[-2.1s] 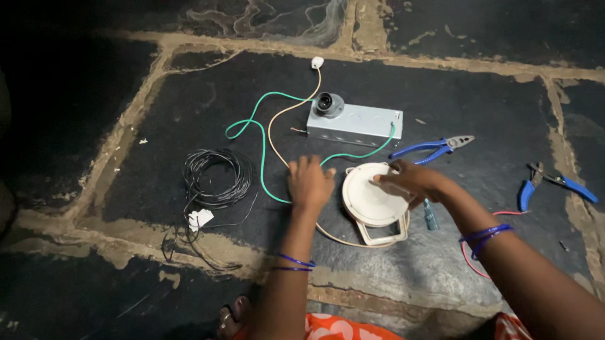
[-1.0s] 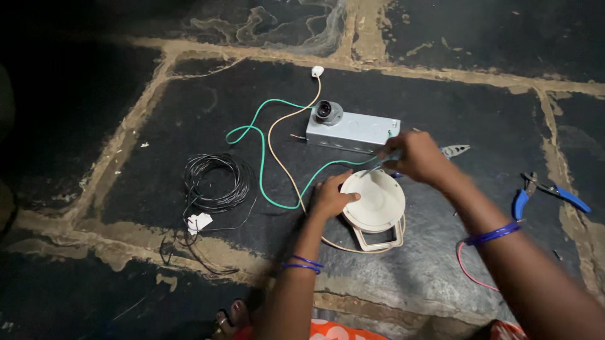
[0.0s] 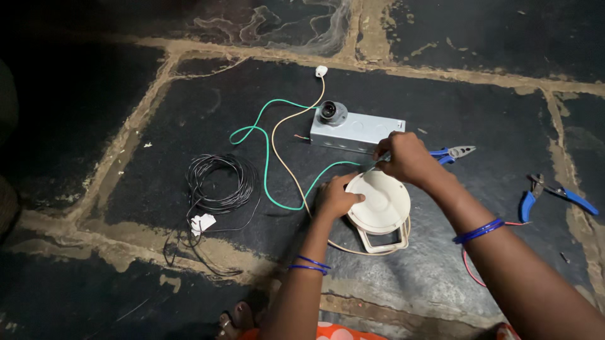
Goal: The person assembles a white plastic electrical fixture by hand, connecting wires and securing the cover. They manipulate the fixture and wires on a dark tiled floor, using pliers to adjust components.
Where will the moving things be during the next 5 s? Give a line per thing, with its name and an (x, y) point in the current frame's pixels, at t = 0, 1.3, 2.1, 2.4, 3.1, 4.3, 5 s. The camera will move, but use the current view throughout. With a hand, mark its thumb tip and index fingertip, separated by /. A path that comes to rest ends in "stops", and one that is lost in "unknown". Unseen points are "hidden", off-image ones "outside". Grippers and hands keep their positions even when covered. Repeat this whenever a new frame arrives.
small green-handled screwdriver: (382, 159) (363, 165) (359, 171) (360, 171) (362, 168) hidden (360, 170)
left hand: (363, 200)/(356, 173) (354, 178)/(356, 173) (356, 177)/(357, 174) (360, 180)/(356, 175) (367, 193)/(359, 177) stops
right hand: (382, 166)/(377, 156) (366, 173)/(363, 159) (361, 154)/(367, 150) (360, 156)/(366, 152) (373, 168)/(364, 164) (362, 168)/(366, 155) (370, 166)/(364, 164)

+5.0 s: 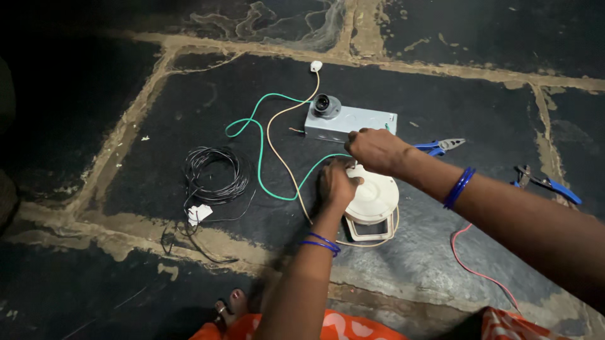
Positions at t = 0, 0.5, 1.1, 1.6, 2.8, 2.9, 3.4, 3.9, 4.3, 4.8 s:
right hand: (365, 155)/(359, 153) (367, 160)/(366, 154) (362, 159)/(353, 158) (357, 162)/(361, 154) (348, 160)/(356, 156) (342, 161)/(351, 156) (353, 159)/(354, 149) (359, 152)/(358, 152) (362, 159)/(362, 154) (349, 159)/(357, 151)

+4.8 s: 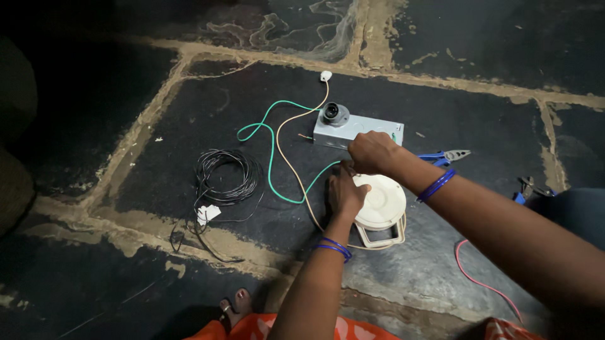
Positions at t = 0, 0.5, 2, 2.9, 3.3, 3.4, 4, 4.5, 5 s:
small green-handled screwdriver: hidden (360, 163) hidden hidden (426, 155) (427, 158) (417, 166) (411, 170) (407, 171)
left hand: (369, 188)/(353, 165) (368, 188)/(353, 169) (368, 187)/(353, 169) (366, 188)/(351, 166) (367, 187)/(357, 169) (373, 186)/(362, 165) (410, 213)/(386, 170) stops
right hand: (356, 166)/(364, 159) (371, 162)/(368, 156) (355, 168)/(358, 163) (373, 156)/(377, 145) (425, 165)/(424, 159) (427, 171)/(427, 164) (422, 175)/(418, 168) (422, 175)/(411, 171) (418, 173)/(407, 174)

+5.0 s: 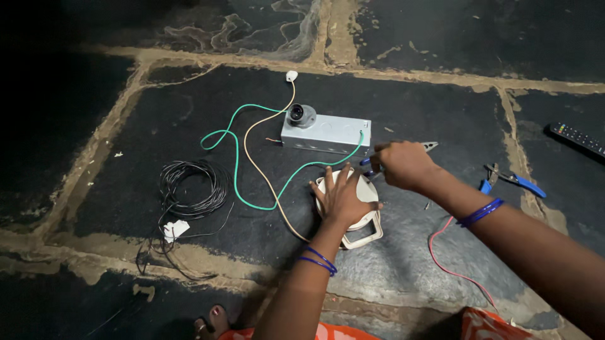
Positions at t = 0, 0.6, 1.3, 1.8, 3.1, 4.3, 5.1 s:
right hand: (388, 170)/(378, 171) (384, 173)/(375, 169) (371, 174)/(369, 165) stops

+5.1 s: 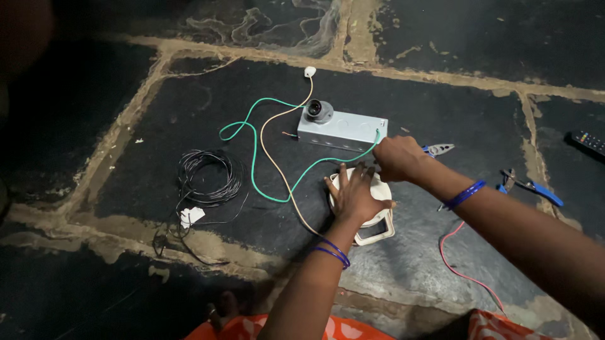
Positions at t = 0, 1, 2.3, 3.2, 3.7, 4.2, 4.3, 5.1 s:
small green-handled screwdriver: hidden hidden (378, 169) hidden hidden (385, 173) (386, 173) (400, 169)
left hand: (394, 207)/(372, 169) (396, 208)/(372, 169) (396, 207)/(372, 170) (394, 208)/(372, 170) (394, 208)/(375, 171) (396, 207)/(377, 173) (396, 208)/(377, 173) (356, 179)/(336, 166)
right hand: (386, 176)/(386, 165) (387, 170)/(387, 164) (382, 176)/(386, 163) (379, 174)/(382, 162) (379, 168)/(382, 159) (379, 164)/(382, 162) (381, 164)/(384, 164) (416, 156)/(413, 158)

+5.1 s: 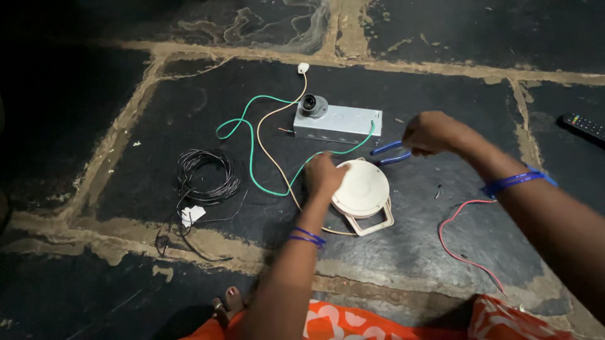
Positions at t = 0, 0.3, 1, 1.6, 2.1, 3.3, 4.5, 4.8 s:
small green-handled screwdriver: (395, 157) (400, 155) (401, 184) (393, 185) (384, 185) (380, 173) (391, 176) (387, 180)
left hand: (352, 169)/(332, 157) (344, 178)/(327, 178) (374, 199)/(361, 155) (373, 200)/(360, 155) (373, 200)/(361, 154) (386, 199)/(375, 187) (383, 199)/(379, 190) (387, 199)/(380, 192)
right hand: (410, 143)/(407, 145) (406, 160)/(398, 153) (403, 192)/(399, 186) (394, 193)/(393, 187) (389, 192)/(388, 190) (380, 190)/(384, 184) (395, 178)/(386, 173) (388, 175)/(390, 172)

